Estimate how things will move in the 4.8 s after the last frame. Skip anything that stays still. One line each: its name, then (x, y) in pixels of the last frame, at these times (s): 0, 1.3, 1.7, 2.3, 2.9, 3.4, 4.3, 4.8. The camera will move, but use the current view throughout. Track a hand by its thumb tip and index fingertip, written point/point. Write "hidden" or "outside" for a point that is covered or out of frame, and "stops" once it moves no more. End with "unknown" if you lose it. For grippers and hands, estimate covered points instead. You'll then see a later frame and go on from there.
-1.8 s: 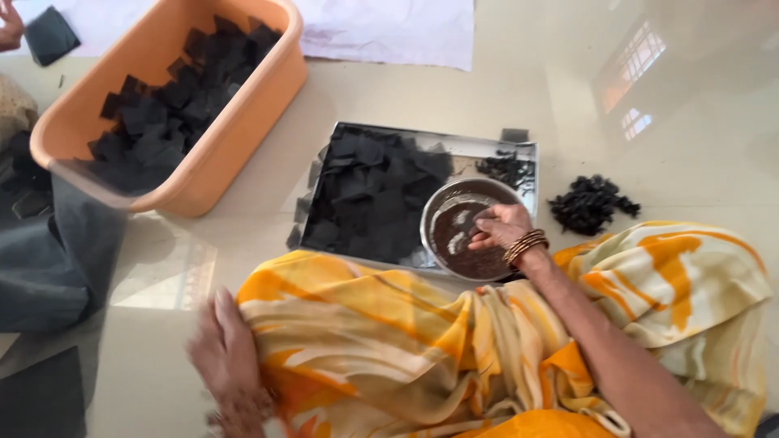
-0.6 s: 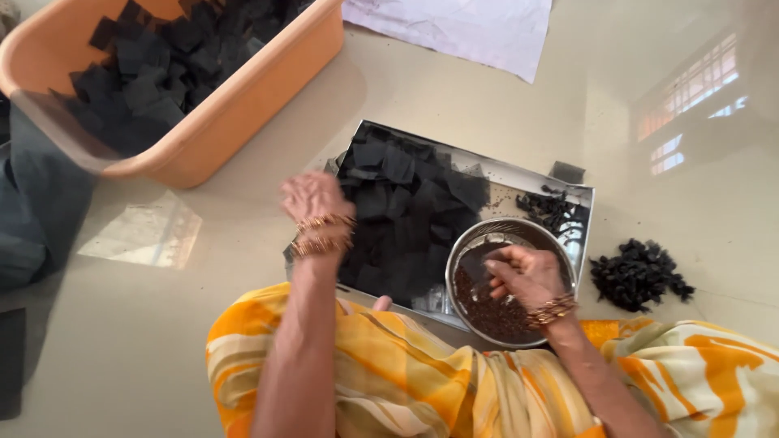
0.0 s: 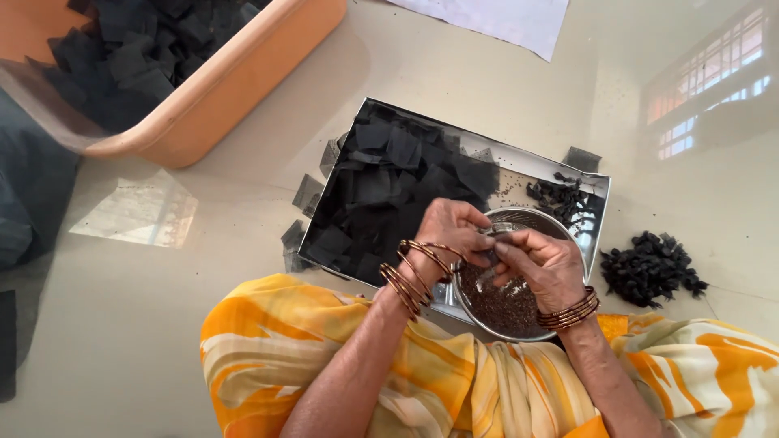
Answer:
small black mesh fabric square: (494, 247) (472, 225) (466, 221) (486, 238) (497, 244) (511, 253) (508, 259) (507, 263)
left hand: (491, 234)/(490, 225) (478, 208)/(473, 208) (469, 198)/(469, 199) (491, 229)/(486, 227) (490, 230)/(490, 226) (496, 252)/(496, 248) (491, 252)/(493, 246) (499, 250)/(498, 249)
right hand: (507, 245)/(501, 239) (506, 297)/(493, 279) (553, 265)/(546, 256) (501, 286)/(508, 261) (532, 264)/(531, 258) (537, 248)/(536, 239) (529, 260)/(517, 258) (527, 258)/(523, 251)

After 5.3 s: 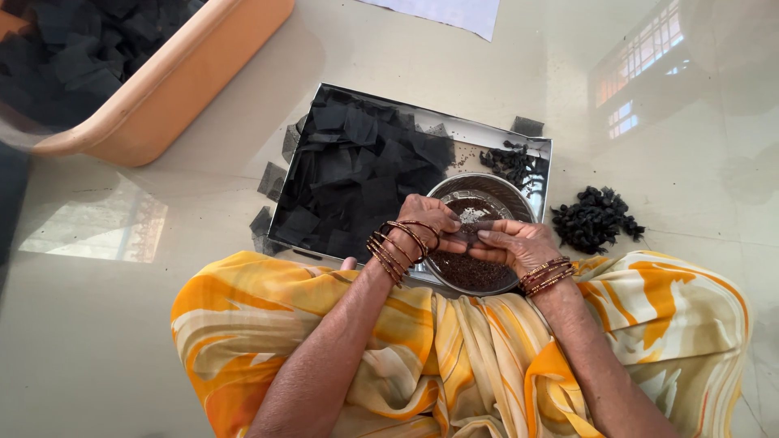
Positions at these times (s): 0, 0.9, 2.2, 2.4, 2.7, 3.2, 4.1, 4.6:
left hand: (459, 220)/(457, 221) (453, 217)/(461, 213) (467, 232)/(467, 222) (466, 235)/(466, 227) (468, 235)/(469, 233) (466, 230)/(464, 236) (474, 232)/(475, 233) (475, 234)/(477, 234)
right hand: (488, 233)/(481, 227) (497, 238)/(485, 226) (477, 239)/(475, 232) (478, 241)/(476, 238) (477, 241)/(483, 243) (477, 247)/(475, 240) (490, 237)/(486, 229) (483, 242)/(481, 239)

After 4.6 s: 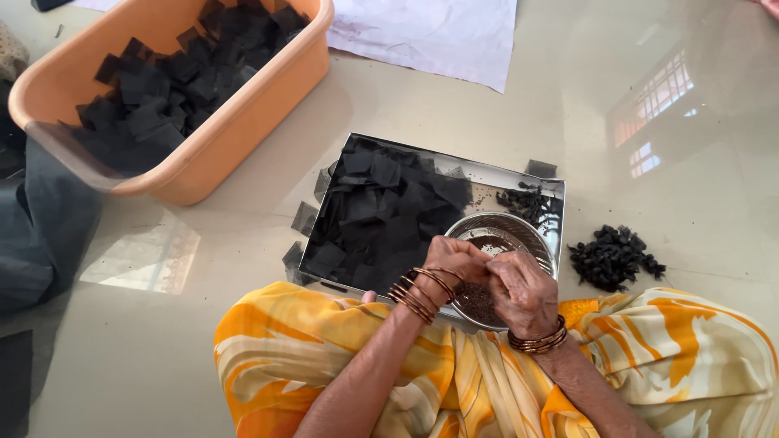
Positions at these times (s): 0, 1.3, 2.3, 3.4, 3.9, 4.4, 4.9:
small black mesh fabric square: (489, 264) (502, 298) (501, 295) (504, 288) (502, 293) (501, 297) (511, 290)
left hand: (488, 262)/(490, 261) (496, 299)/(498, 293) (495, 295)/(495, 294) (494, 295)/(497, 294) (495, 292)/(511, 288) (491, 299)/(494, 299) (501, 284)/(506, 289)
right hand: (495, 268)/(493, 265) (512, 297)/(507, 300) (505, 296)/(501, 308) (515, 300)/(505, 283) (517, 291)/(510, 296) (517, 313)/(498, 286) (520, 287)/(515, 295)

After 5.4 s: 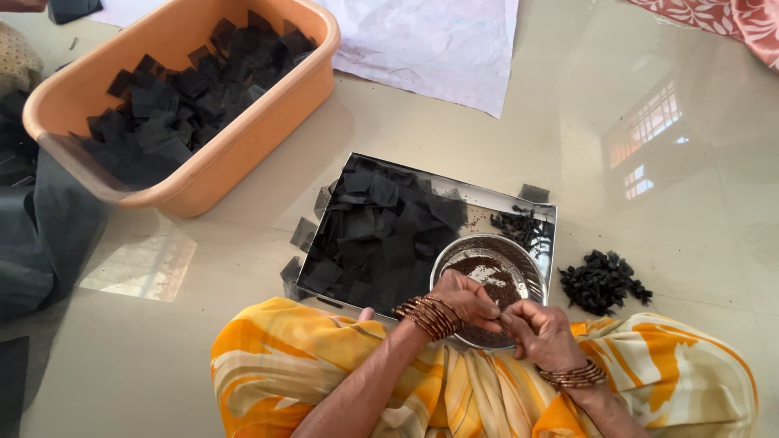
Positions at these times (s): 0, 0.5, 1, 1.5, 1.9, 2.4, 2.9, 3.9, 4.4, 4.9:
small black mesh fabric square: (500, 316) (500, 320) (499, 323) (500, 315) (515, 273) (529, 233) (518, 212) hidden hidden hidden
small black mesh fabric square: hidden hidden hidden hidden hidden hidden hidden (418, 229) (396, 221) (410, 237)
left hand: (494, 309)/(491, 309) (492, 315)/(507, 316) (493, 324)/(488, 317) (497, 316)/(493, 313) (501, 317)/(506, 311) (390, 260)/(391, 254) (421, 284)/(418, 273) (408, 258)/(411, 251) (412, 243)/(403, 237) (418, 247)/(417, 249)
right hand: (502, 319)/(501, 324) (509, 308)/(508, 320) (504, 317)/(508, 329) (503, 316)/(504, 322) (508, 299)/(504, 305) (529, 217)/(529, 223) (524, 216)/(529, 226) (480, 316)/(471, 307) (486, 316)/(496, 314) (483, 305)/(480, 304)

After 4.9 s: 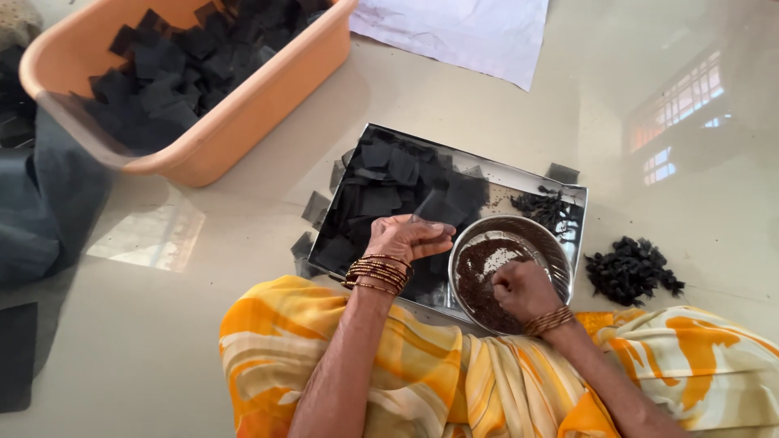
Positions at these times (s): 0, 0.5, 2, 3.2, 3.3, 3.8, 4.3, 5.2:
small black mesh fabric square: (430, 213) (486, 262) (502, 282) (500, 274) (500, 272) (493, 265) (496, 268) hidden
left hand: (437, 224)/(437, 225) (480, 276)/(488, 262) (489, 293)/(497, 289) (483, 270)/(487, 266) (483, 268)/(487, 264) (485, 266)/(488, 262) (495, 278)/(489, 270) (494, 269)/(492, 262)
right hand: (501, 286)/(498, 286) (508, 264)/(503, 258) (513, 279)/(511, 282) (517, 277)/(511, 270) (519, 277)/(513, 270) (505, 277)/(499, 267) stops

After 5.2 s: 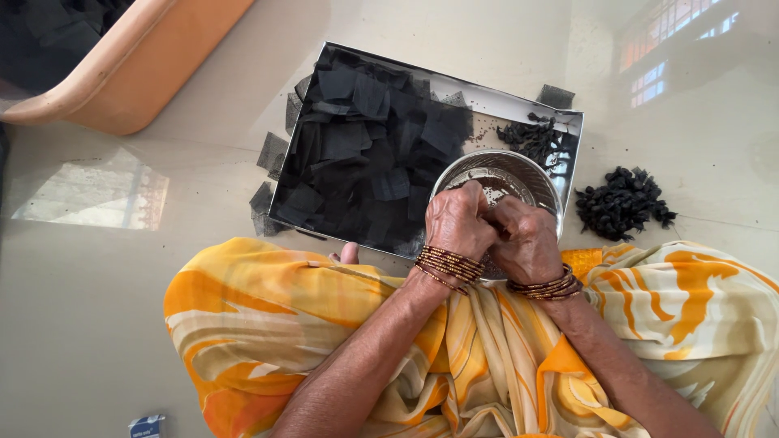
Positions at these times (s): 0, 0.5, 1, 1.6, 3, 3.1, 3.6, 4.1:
small black mesh fabric square: hidden hidden (481, 224) (490, 226) (502, 241) (508, 243) (507, 249) (506, 255)
left hand: (482, 218)/(479, 212) (479, 221)/(473, 208) (474, 212)/(475, 209) (484, 217)/(480, 218) (493, 241)/(492, 238) (496, 243)/(497, 240) (497, 261)/(508, 259) (494, 248)/(490, 249)
right hand: (493, 231)/(488, 217) (477, 240)/(483, 226) (484, 230)/(481, 224) (498, 225)/(494, 218) (531, 270)/(507, 240) (527, 265)/(512, 240) (516, 257)/(514, 265) (511, 261)/(506, 257)

